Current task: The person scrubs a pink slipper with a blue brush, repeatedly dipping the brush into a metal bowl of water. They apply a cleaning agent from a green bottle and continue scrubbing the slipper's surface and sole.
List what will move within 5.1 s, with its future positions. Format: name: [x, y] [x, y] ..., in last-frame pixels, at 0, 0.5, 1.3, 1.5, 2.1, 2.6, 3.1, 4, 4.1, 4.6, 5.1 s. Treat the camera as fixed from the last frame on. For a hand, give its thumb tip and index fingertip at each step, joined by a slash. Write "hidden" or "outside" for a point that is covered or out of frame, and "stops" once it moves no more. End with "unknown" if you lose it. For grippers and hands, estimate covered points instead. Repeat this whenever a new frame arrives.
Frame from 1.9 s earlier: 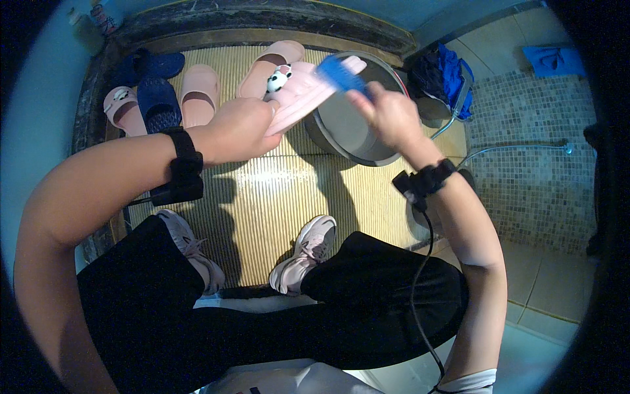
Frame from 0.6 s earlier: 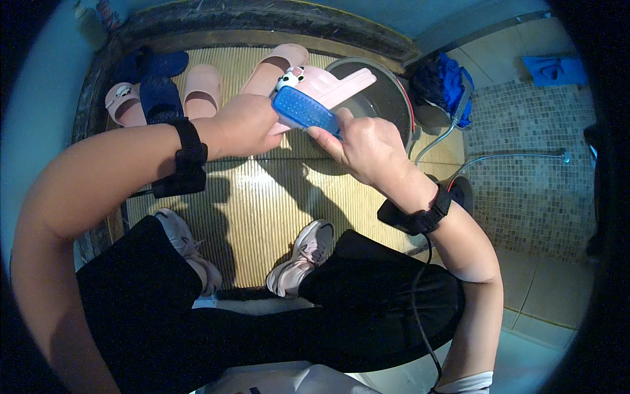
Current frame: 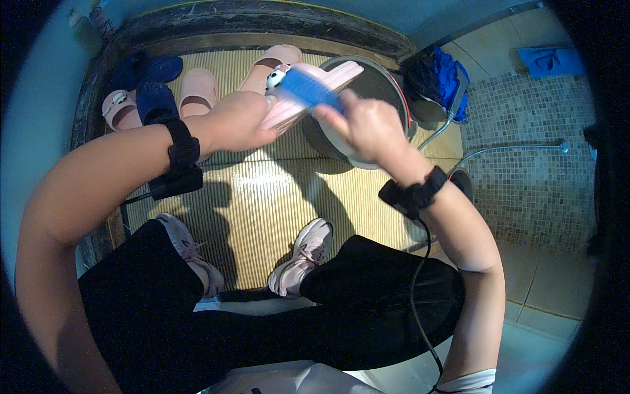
blue scrub brush: [317, 94] [296, 121] [297, 118] [348, 77] [332, 99] [372, 88] [306, 109] [305, 117] [318, 103] [369, 93] [368, 96]
left hand: [272, 135]/[261, 121] [265, 139]/[257, 123] [259, 140]/[249, 124] [254, 134]/[244, 118] [242, 139]/[234, 124] [244, 135]/[243, 118] [262, 140]/[259, 123] [260, 136]/[261, 119] [259, 133]/[260, 117] [256, 135]/[265, 108] [264, 98]/[261, 117]
right hand: [324, 112]/[351, 109] [306, 133]/[335, 127] [304, 133]/[331, 132] [346, 96]/[363, 107] [335, 115]/[360, 118] [369, 100]/[385, 115] [314, 127]/[344, 126] [313, 135]/[341, 130] [325, 120]/[351, 120] [368, 107]/[383, 121] [367, 110]/[383, 124]

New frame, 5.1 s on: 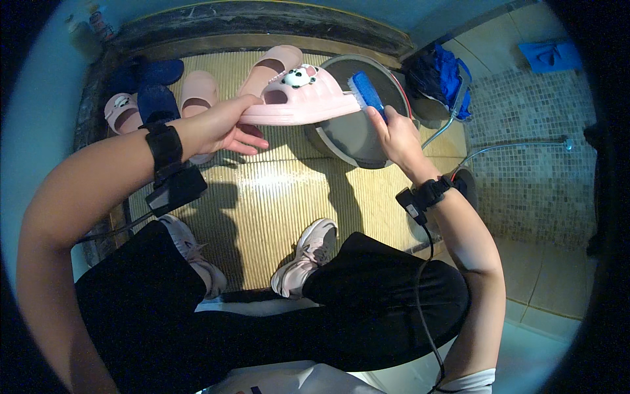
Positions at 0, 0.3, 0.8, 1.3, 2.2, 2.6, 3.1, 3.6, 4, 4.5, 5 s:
pink slipper with panda charm: [302, 101] [301, 117] [306, 136] [304, 118] [299, 116] [298, 113] [299, 115] [295, 113] stops
blue scrub brush: [369, 96] [362, 104] [369, 94] [326, 96] [311, 116] [365, 77] stops
left hand: [263, 99]/[262, 118] [269, 121]/[271, 119] [259, 139]/[261, 120] [266, 135]/[263, 114] [258, 136]/[256, 120] [265, 137]/[258, 119] [263, 152]/[262, 129] [263, 143]/[262, 128] [259, 140]/[256, 128] stops
right hand: [368, 110]/[384, 124] [365, 118]/[381, 131] [378, 103]/[381, 123] [334, 113]/[356, 120] [318, 127]/[344, 121] [364, 89]/[385, 103] [369, 90]/[383, 110] stops

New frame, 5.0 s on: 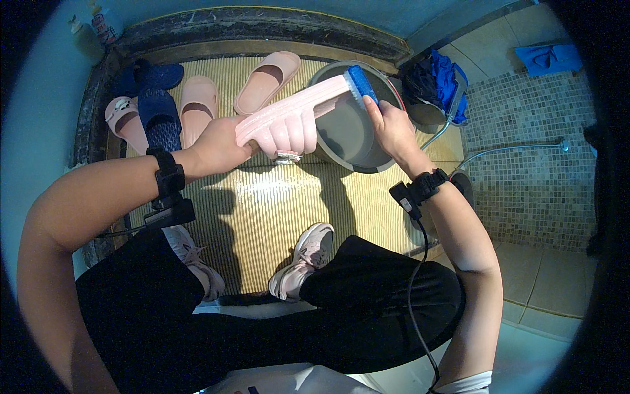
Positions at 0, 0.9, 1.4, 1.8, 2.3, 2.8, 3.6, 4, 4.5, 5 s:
pink slipper with panda charm: [289, 117] [290, 118] [290, 118] [293, 119] [303, 121] [307, 116] [290, 123] [285, 124] [290, 125] [293, 128]
blue scrub brush: [363, 87] [363, 88] [364, 88] [365, 90] [313, 115] [373, 89] [371, 102] [352, 118] [353, 128] [367, 129]
left hand: [256, 144]/[255, 132] [257, 146]/[256, 134] [256, 146]/[255, 133] [257, 145]/[257, 127] [272, 139]/[269, 124] [273, 137]/[268, 124] [250, 140]/[245, 122] [233, 159]/[238, 118] [240, 133]/[236, 105] [241, 135]/[246, 120]
right hand: [365, 98]/[377, 119] [366, 100]/[378, 120] [365, 100]/[378, 121] [367, 101]/[379, 121] [319, 129]/[343, 131] [371, 99]/[386, 113] [374, 113]/[386, 129] [351, 128]/[370, 137] [370, 142]/[372, 142] [395, 126]/[399, 133]

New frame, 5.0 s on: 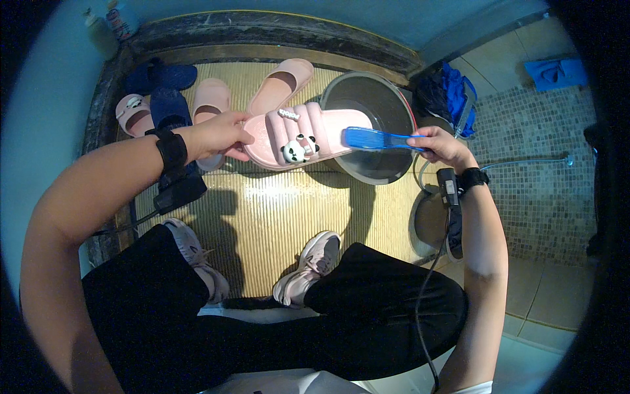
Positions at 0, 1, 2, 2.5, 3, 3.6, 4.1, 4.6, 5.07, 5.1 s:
pink slipper with panda charm: [305, 136] [316, 140] stops
blue scrub brush: [378, 140] [364, 130] [347, 149] [368, 137] [370, 132] [372, 137] [358, 139] [338, 148] [383, 143] [382, 142]
left hand: [254, 141]/[259, 126] [264, 148]/[275, 124] [265, 148]/[271, 134] [271, 134]/[277, 122] [272, 140]/[283, 119] [269, 142]/[280, 117] [262, 148]/[273, 120] [262, 146]/[270, 122] [265, 136]/[275, 116] [265, 136]/[274, 117]
right hand: [405, 139]/[409, 146] [382, 129]/[385, 139] [359, 147]/[365, 155] [382, 139]/[389, 148] [383, 137]/[394, 147] [392, 138]/[402, 152] [367, 140]/[374, 151] [345, 150]/[353, 161] [407, 147]/[419, 155] [407, 148]/[419, 156]

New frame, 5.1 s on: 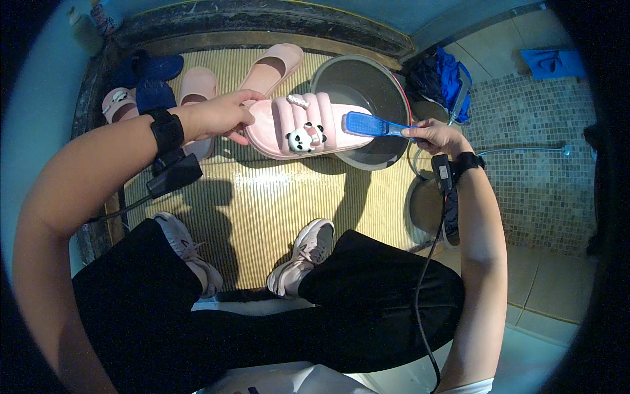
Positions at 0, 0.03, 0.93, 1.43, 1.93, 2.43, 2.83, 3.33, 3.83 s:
pink slipper with panda charm: [307, 126] [306, 125] [310, 125] [310, 117] [290, 107] [305, 91] [304, 96] [305, 102] [309, 99]
blue scrub brush: [376, 127] [375, 126] [367, 129] [369, 122] [365, 84] [314, 115] [372, 83] [372, 83] [313, 119]
left hand: [253, 122]/[263, 102] [252, 122]/[263, 103] [252, 135]/[280, 114] [262, 135]/[274, 116] [244, 146]/[239, 133] [274, 135]/[269, 119] [270, 141]/[266, 125] [270, 145]/[265, 130] [262, 141]/[258, 132]
right hand: [402, 132]/[414, 139] [402, 132]/[414, 140] [391, 136]/[406, 146] [375, 143]/[382, 148] [371, 111]/[383, 116] [331, 137]/[357, 135] [373, 103]/[392, 114] [371, 99]/[385, 118] [331, 141]/[359, 141]

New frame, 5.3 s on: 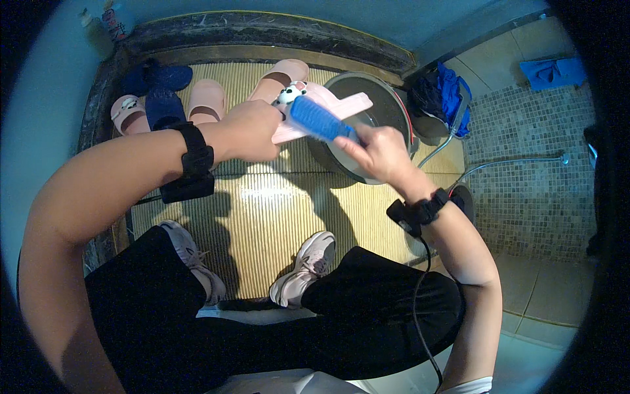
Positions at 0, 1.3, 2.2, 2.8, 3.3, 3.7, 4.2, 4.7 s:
pink slipper with panda charm: [315, 110] [305, 123] [314, 122] [316, 122] [305, 119] [309, 148] [299, 135] [303, 130]
blue scrub brush: [325, 121] [338, 128] [316, 133] [316, 133] [370, 128] [373, 154] [347, 136] [339, 132]
left hand: [268, 147]/[265, 138] [254, 152]/[253, 141] [262, 149]/[265, 140] [258, 147]/[261, 136] [264, 147]/[270, 131] [272, 149]/[263, 126] [270, 136]/[260, 127] [280, 132]/[269, 123]
right hand: [341, 144]/[364, 149] [351, 150]/[372, 150] [332, 156]/[362, 149] [332, 156]/[361, 149] [374, 146]/[391, 151] [381, 155]/[396, 160] [361, 139]/[389, 143] [352, 137]/[384, 135]

